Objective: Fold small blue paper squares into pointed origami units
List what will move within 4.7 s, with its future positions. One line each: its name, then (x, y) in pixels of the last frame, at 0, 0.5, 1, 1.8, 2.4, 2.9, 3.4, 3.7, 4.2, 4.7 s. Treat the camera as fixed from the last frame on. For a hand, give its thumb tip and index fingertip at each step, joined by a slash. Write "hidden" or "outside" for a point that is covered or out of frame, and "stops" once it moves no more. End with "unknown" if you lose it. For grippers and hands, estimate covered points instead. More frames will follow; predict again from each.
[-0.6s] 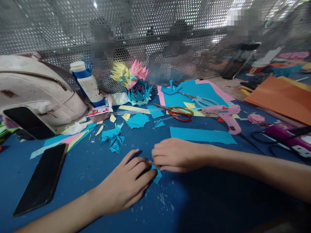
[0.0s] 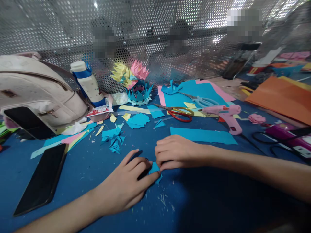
small folded blue paper: (155, 171) (155, 170) (156, 172) (157, 174) (157, 177) (155, 174) (155, 174) (154, 174) (153, 169) (153, 172)
left hand: (144, 183)/(161, 174) (144, 184)/(162, 176) (144, 183)/(159, 176) (147, 168)/(156, 165) (162, 194)/(157, 175) (151, 174)/(151, 177) (149, 170)/(151, 175) (149, 170)/(151, 174) stops
right hand: (160, 171)/(161, 167) (166, 180)/(164, 174) (164, 174)/(164, 169) (157, 163)/(156, 160) (160, 176)/(159, 169) (156, 176)/(157, 173) (156, 174)/(156, 174) (157, 175)/(156, 175) (159, 174)/(152, 179) (159, 175)/(153, 181)

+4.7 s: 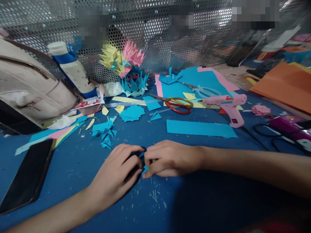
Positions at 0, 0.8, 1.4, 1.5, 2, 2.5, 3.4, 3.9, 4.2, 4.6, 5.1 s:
left hand: (139, 166)/(141, 169) (142, 191)/(145, 180) (142, 186)/(148, 178) (142, 181)/(147, 176) (144, 169)/(142, 173) (142, 168)/(141, 173) (140, 197)/(144, 182) (145, 209)/(145, 180) (149, 213)/(146, 179) (145, 206)/(147, 180) (143, 225)/(146, 191)
right hand: (152, 171)/(145, 177) (152, 172)/(146, 176) (152, 176)/(149, 175) (151, 176)/(148, 174) (151, 175)/(148, 174) (152, 176)/(148, 175) (153, 174)/(147, 180) (151, 173)/(145, 172) (151, 172)/(150, 174) (150, 171)/(150, 174) (151, 170)/(146, 171)

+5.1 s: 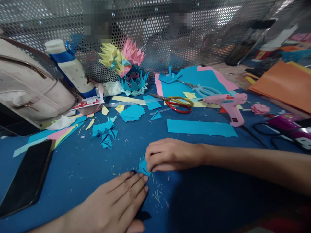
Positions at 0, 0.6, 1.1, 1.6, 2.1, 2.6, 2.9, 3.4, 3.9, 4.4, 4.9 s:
small folded blue paper: (144, 168) (154, 173) (153, 172) (152, 175) (155, 178) (155, 178) (156, 176) (157, 172) (155, 178) (152, 183) (149, 164)
left hand: (146, 226)/(149, 191) (140, 193)/(152, 176) (141, 180)/(151, 174) (142, 183)/(153, 169) (149, 194)/(159, 174) (149, 197)/(158, 177) (153, 206)/(160, 178) (153, 192)/(160, 179) (157, 192)/(160, 184) (150, 189)/(158, 203) (128, 178)/(148, 169)
right hand: (153, 171)/(148, 171) (149, 162)/(151, 162) (150, 161)/(150, 162) (150, 161)/(150, 162) (150, 159)/(151, 161) (151, 159)/(151, 162) (151, 160)/(151, 162) (151, 161)/(150, 163) (152, 164)/(147, 163) (151, 173)/(151, 170) (152, 163)/(159, 163)

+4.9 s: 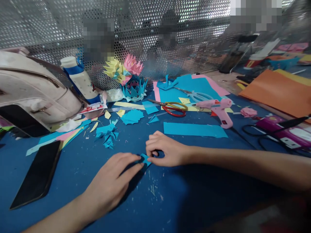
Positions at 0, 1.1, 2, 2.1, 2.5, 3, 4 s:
left hand: (126, 171)/(144, 164) (140, 185)/(145, 163) (143, 191)/(144, 162) (144, 192)/(145, 162) (143, 191)/(145, 160) (140, 186)/(145, 162) (135, 181)/(144, 168)
right hand: (148, 160)/(154, 160) (146, 155)/(150, 155) (147, 155)/(152, 155) (147, 155)/(152, 155) (149, 158)/(156, 157) (147, 154)/(149, 154) (146, 157)/(147, 154)

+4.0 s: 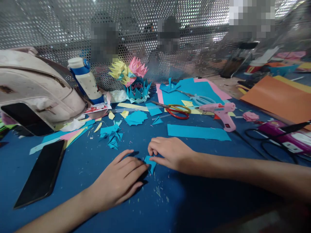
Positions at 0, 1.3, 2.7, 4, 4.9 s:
left hand: (142, 182)/(150, 169) (145, 184)/(150, 164) (148, 164)/(152, 166) (148, 164)/(145, 162) (147, 161)/(145, 163)
right hand: (151, 159)/(152, 156) (157, 162)/(158, 161) (153, 159)/(152, 159) (155, 159)/(155, 159) (155, 161)/(155, 158)

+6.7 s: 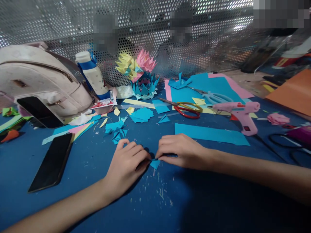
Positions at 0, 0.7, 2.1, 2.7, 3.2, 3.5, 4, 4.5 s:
left hand: (148, 157)/(149, 161) (148, 156)/(151, 159) (161, 187)/(161, 171) (164, 193)/(160, 174) (164, 193)/(160, 175) (160, 181)/(161, 171) (151, 157)/(153, 157) (151, 158)/(153, 156)
right hand: (159, 158)/(158, 160) (160, 158)/(159, 160) (165, 160)/(164, 162) (163, 166)/(153, 162) (157, 170)/(147, 162) (168, 163)/(169, 160) (161, 156)/(160, 157) (162, 154)/(160, 157)

